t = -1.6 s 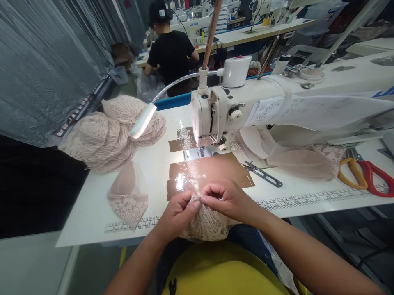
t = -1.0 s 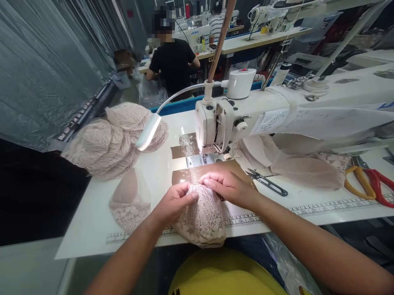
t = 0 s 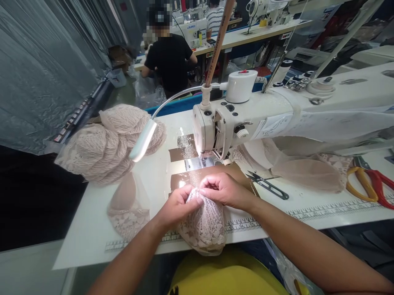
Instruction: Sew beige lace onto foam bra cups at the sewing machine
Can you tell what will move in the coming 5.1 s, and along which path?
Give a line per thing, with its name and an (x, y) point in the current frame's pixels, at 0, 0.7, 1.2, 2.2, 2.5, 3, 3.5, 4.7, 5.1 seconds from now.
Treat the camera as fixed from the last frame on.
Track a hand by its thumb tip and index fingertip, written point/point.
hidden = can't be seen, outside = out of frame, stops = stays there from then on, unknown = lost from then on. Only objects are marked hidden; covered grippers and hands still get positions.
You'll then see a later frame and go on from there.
beige lace foam bra cup: (203, 223) (167, 184) (185, 178) (185, 171) (184, 169) (185, 167) (168, 189) (123, 206) (122, 207)
beige lace foam bra cup: (128, 207) (128, 207) (128, 207) (128, 207) (128, 207) (128, 207) (125, 222) (280, 189) (198, 248)
left hand: (203, 198)/(201, 199) (167, 171)/(165, 175) (214, 189)/(209, 194) (201, 173)/(206, 166) (199, 171)/(204, 165) (197, 174)/(197, 162) (107, 208)/(109, 204) (148, 229)/(140, 205) (169, 249)/(168, 250)
right hand: (201, 191)/(203, 195) (221, 182)/(217, 183) (218, 183)/(213, 186) (217, 174)/(208, 171) (218, 175)/(207, 174) (215, 174)/(205, 171) (211, 177)/(204, 173) (297, 235)/(274, 220) (237, 251)/(230, 261)

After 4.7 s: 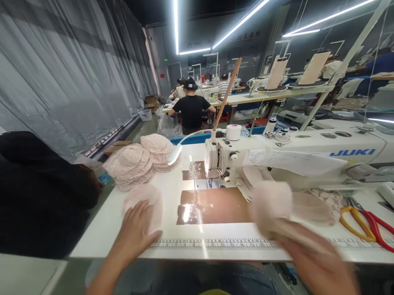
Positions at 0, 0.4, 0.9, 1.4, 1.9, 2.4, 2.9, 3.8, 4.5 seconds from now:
beige lace foam bra cup: (271, 206) (201, 252) (208, 250) (206, 252) (205, 236) (208, 246) (202, 246) (208, 241) (185, 185)
left hand: (159, 229)/(156, 207) (176, 246)/(176, 247) (185, 261)/(194, 218) (192, 255)/(198, 246) (177, 237)/(199, 226) (188, 250)/(185, 218) (198, 248)/(199, 247) (202, 227)/(204, 233) (196, 187)/(193, 194)
right hand: (278, 234)/(263, 226) (232, 240)/(226, 245) (208, 250)/(207, 253) (219, 224)/(218, 229) (210, 230)/(213, 236) (207, 236)/(206, 235) (203, 230)/(207, 237) (205, 220)/(208, 226) (227, 193)/(223, 194)

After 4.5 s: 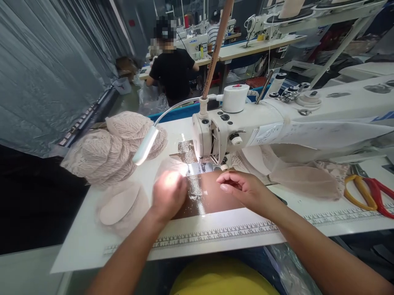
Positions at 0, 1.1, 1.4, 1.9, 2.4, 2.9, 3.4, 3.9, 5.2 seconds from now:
beige lace foam bra cup: (171, 179) (186, 176) (185, 175) (182, 177) (189, 210) (190, 209) (188, 210) (195, 204) (185, 190)
left hand: (184, 180)/(182, 189) (202, 177)/(206, 173) (201, 175)/(204, 170) (193, 184)/(197, 174) (192, 186)/(193, 180) (181, 180)/(173, 179) (190, 206)/(198, 196) (201, 197)/(209, 191) (199, 189)/(197, 194)
right hand: (223, 184)/(218, 184) (215, 180)/(206, 177) stops

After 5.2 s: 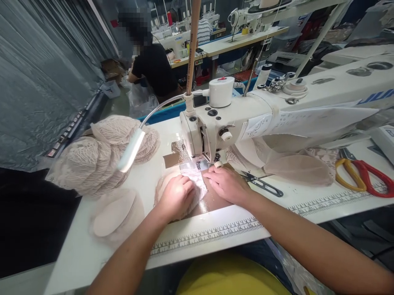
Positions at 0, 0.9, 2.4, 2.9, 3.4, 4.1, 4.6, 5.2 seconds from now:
beige lace foam bra cup: (181, 192) (180, 195) (182, 192) (182, 193) (182, 192) (182, 194) (179, 180) (176, 174)
left hand: (195, 189)/(194, 194) (192, 192)/(194, 196) (199, 199)/(206, 193) (192, 185)/(201, 177) (195, 184)/(200, 175) (192, 186)/(200, 179) (188, 177)/(198, 168) (193, 176)/(200, 171)
right hand: (213, 179)/(204, 179) (218, 187)/(209, 192) (219, 192)/(207, 192) (215, 193)/(209, 194) (216, 193)/(210, 194) (214, 192)/(210, 194) (210, 182)/(207, 184) (208, 177)/(201, 175)

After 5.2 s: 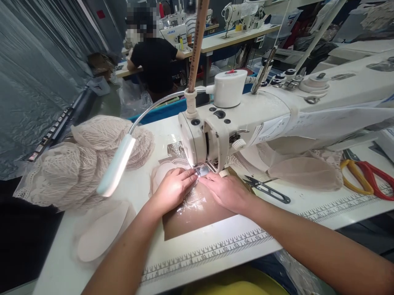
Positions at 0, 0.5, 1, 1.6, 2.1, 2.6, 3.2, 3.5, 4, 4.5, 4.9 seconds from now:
beige lace foam bra cup: (174, 181) (172, 181) (184, 204) (185, 203) (182, 194) (181, 189) (179, 185) (177, 185) stops
left hand: (193, 183)/(200, 177) (187, 180)/(194, 173) (194, 192)/(194, 193) (196, 193)/(201, 182) (193, 191)/(201, 180) (196, 189)/(202, 180) (194, 186)/(199, 175) (198, 193)/(201, 183) (198, 193)/(204, 183) (197, 193)/(201, 185) (196, 192)/(200, 186)
right hand: (209, 184)/(201, 182) (210, 183)/(200, 181) (212, 181)/(203, 182) (209, 185)/(202, 183) (210, 184)/(202, 181) (209, 184)/(202, 182) (209, 183)/(200, 180) (210, 182)/(201, 178) (210, 185)/(201, 183) (212, 191)/(201, 190) (213, 191)/(202, 190)

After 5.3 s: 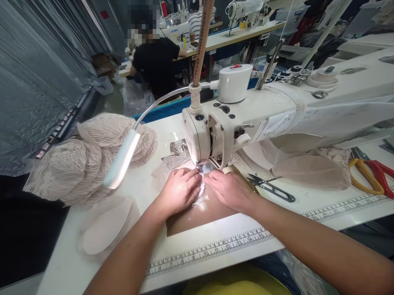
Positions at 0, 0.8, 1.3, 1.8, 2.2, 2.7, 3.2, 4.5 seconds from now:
beige lace foam bra cup: (108, 227) (108, 227) (108, 227) (108, 227) (108, 227) (108, 227) (108, 227) (193, 277)
beige lace foam bra cup: (177, 181) (176, 181) (175, 181) (175, 179) (172, 177) (167, 173) (160, 175) (150, 186)
left hand: (201, 187)/(204, 177) (200, 188)/(203, 181) (202, 187)/(204, 179) (200, 189)/(204, 184) (196, 182)/(200, 175) (188, 176)/(192, 168) (181, 171)/(183, 164) (181, 237)/(183, 213)

